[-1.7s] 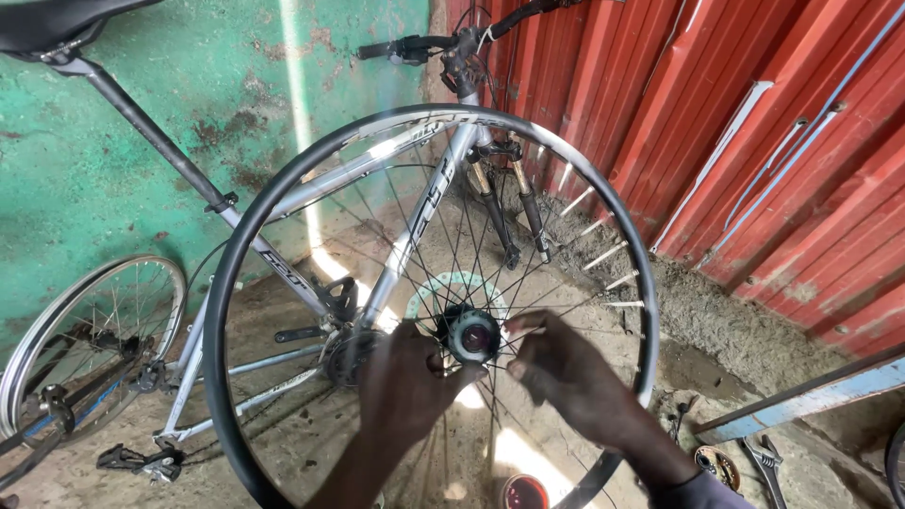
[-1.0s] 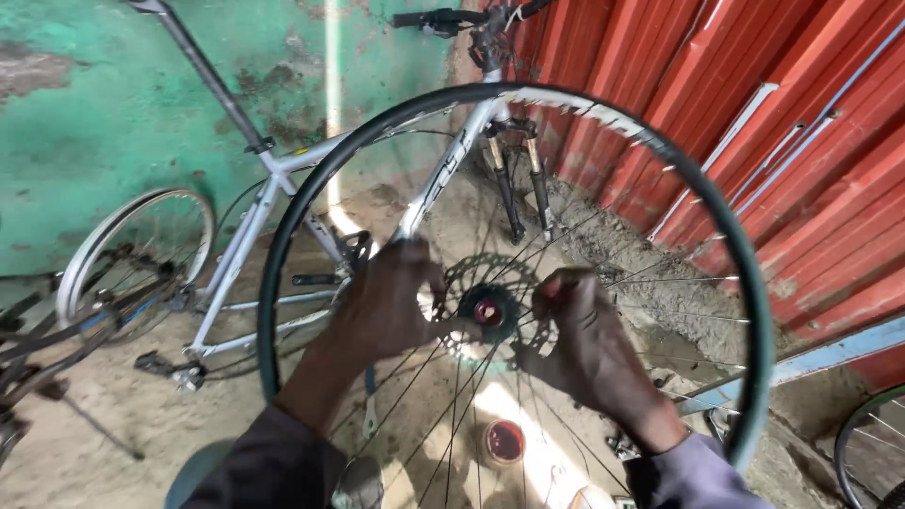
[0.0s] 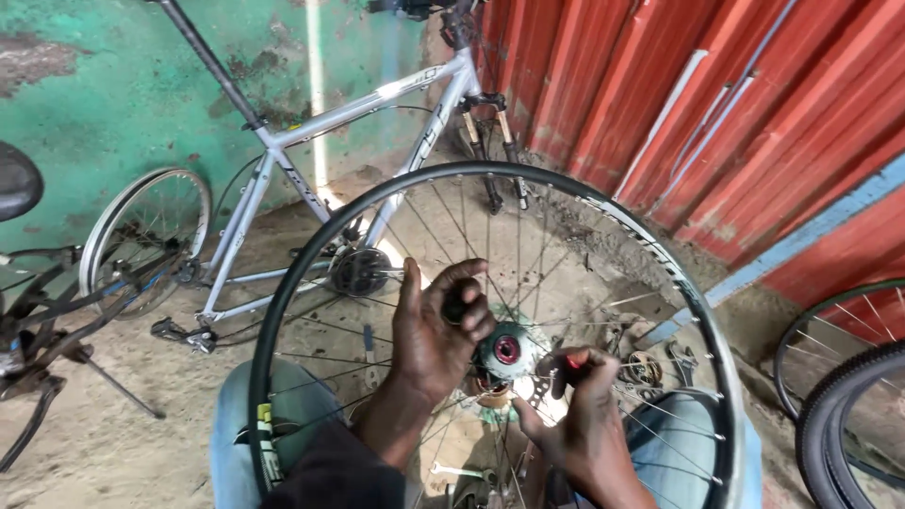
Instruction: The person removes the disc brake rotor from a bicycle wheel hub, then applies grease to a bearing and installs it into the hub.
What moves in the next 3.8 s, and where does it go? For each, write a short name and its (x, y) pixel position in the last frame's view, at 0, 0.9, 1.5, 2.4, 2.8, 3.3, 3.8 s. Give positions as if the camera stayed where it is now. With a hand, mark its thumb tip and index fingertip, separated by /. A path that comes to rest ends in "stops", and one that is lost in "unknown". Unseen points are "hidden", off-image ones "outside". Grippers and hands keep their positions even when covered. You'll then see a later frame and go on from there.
black bicycle wheel with disc rotor: (502, 361) (503, 359) (541, 219) (593, 220) (614, 210) (587, 219) (503, 252)
left hand: (409, 262)/(481, 268) (426, 263)/(466, 269) (215, 212)/(243, 210) (467, 429)/(465, 432) (505, 409)/(514, 404) (419, 242)/(417, 250) (464, 268)/(463, 248)
right hand: (514, 408)/(569, 367) (565, 372)/(567, 349) (577, 246)/(632, 206) (609, 236)/(656, 233) (656, 218)/(672, 229) (602, 242)/(637, 237) (514, 278)/(539, 246)

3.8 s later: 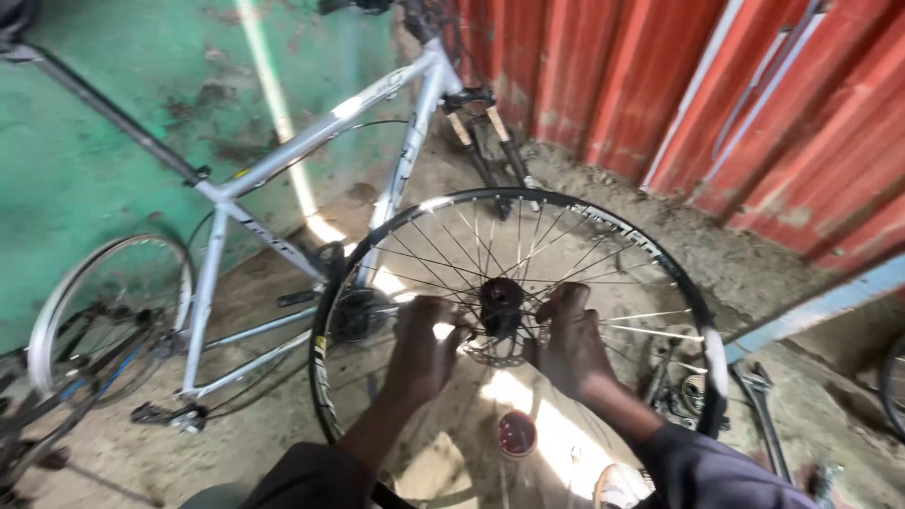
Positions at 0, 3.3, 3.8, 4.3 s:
black bicycle wheel with disc rotor: (502, 311) hidden hidden (381, 305)
small round tin of bearings: (696, 393) (696, 393) (701, 390) (711, 348)
right hand: (520, 344)/(548, 300) (760, 416)/(817, 424) (683, 394)/(732, 380) (702, 359)/(752, 335)

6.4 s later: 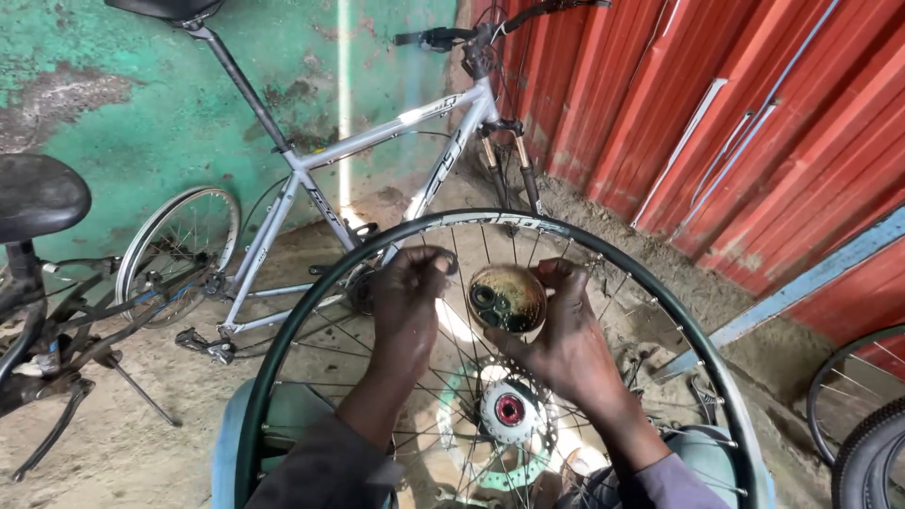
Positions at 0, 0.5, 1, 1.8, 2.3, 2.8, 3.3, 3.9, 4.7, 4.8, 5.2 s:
dark metal hub ring: hidden (457, 283) (457, 287) (466, 277) (455, 276) (453, 276) (459, 281) (457, 284) (445, 292) (433, 290) hidden
black round hub cone: (485, 298) (485, 298) (485, 298) (485, 298) (485, 298) (472, 294) (477, 269) (469, 278) (511, 269) (508, 275) (504, 283)
left hand: (446, 258)/(448, 254) (455, 281)/(455, 279) (455, 285)/(455, 280) (465, 282)/(460, 270) (459, 278)/(454, 267) (450, 274)/(452, 267) (455, 276)/(459, 270) (460, 275)/(467, 273) (435, 272)/(454, 264) (421, 270)/(440, 268) (436, 266)/(451, 280)
right hand: (475, 326)/(532, 267) (474, 336)/(530, 268) (481, 351)/(537, 274) (498, 349)/(541, 266) (517, 298)/(543, 263) (467, 304)/(477, 277) (476, 288)/(503, 241) (471, 295)/(489, 245) (514, 283)/(533, 237) (509, 291)/(527, 244) (502, 295)/(516, 248)

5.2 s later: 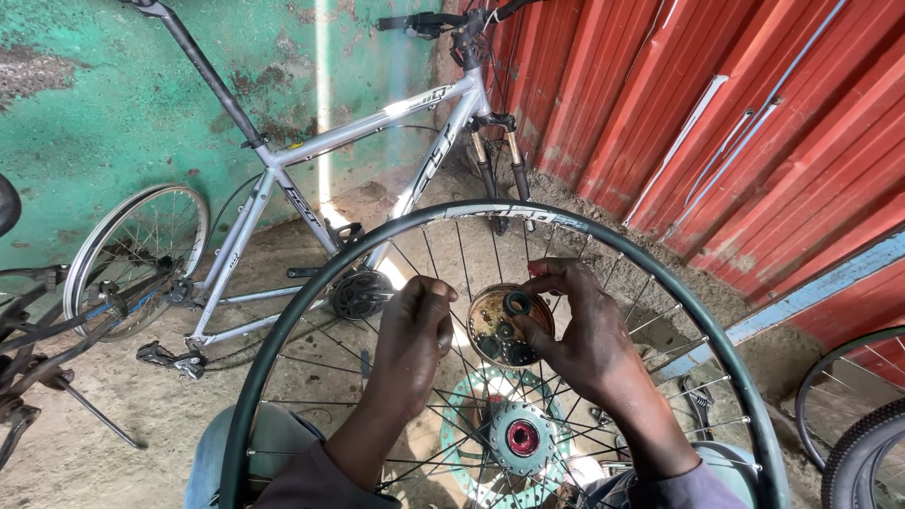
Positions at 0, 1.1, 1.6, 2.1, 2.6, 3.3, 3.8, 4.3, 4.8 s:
black round hub cone: (518, 304) (519, 310) (521, 309) (444, 322) (440, 331) (437, 325) (451, 335) (459, 324) (452, 305)
left hand: (440, 285)/(457, 301) (446, 282)/(467, 283) (442, 283)/(466, 290) (404, 273)/(460, 296) (436, 293)/(458, 305) (411, 287)/(461, 300) (418, 284)/(467, 319) (439, 290)/(482, 311) (484, 311)/(505, 298)
right hand: (516, 319)/(532, 265) (509, 332)/(534, 261) (517, 326)/(530, 266) (434, 343)/(438, 295) (508, 329)/(500, 289) (516, 322)/(498, 284) (464, 326)/(459, 296) (470, 316)/(475, 282) (487, 296)/(510, 256)

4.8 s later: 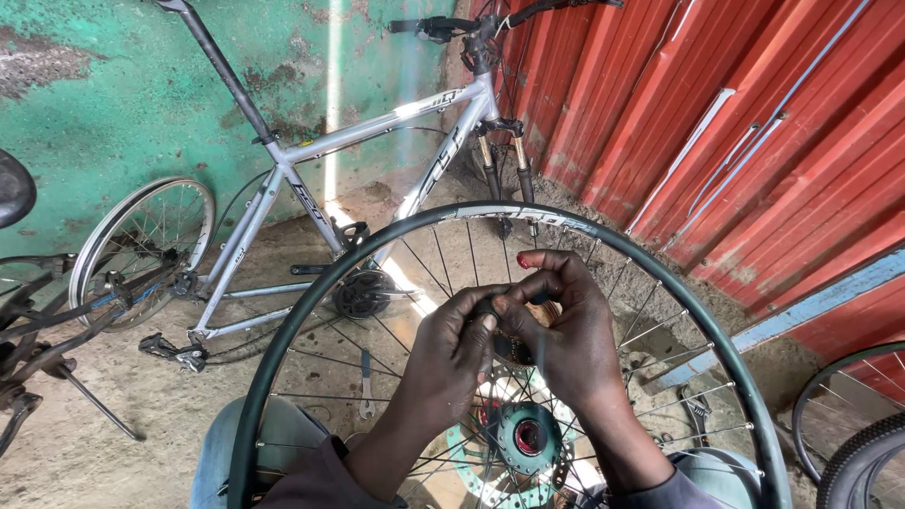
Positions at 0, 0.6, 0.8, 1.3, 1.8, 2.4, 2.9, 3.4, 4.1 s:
black round hub cone: (462, 306) (455, 286) (455, 287) (458, 291) (461, 294) (462, 294) (480, 296) stops
small black axle nut: hidden (513, 346) (513, 346) (513, 346) (513, 346) (522, 349) (505, 300) (514, 293) (485, 286)
left hand: (497, 313)/(517, 301) (450, 290)/(471, 275) (452, 288)/(470, 281) (455, 290)/(475, 284) (457, 295)/(477, 289) (460, 295)/(479, 289) (477, 300)/(496, 290) (486, 303)/(500, 283) (472, 305)/(484, 292)
right hand: (498, 298)/(522, 259) (534, 313)/(530, 282) (511, 350)/(498, 295) (505, 350)/(490, 289) (540, 344)/(529, 296) (526, 348)/(520, 308) (516, 307)/(528, 258) (524, 295)/(544, 261) (520, 356)/(507, 294)

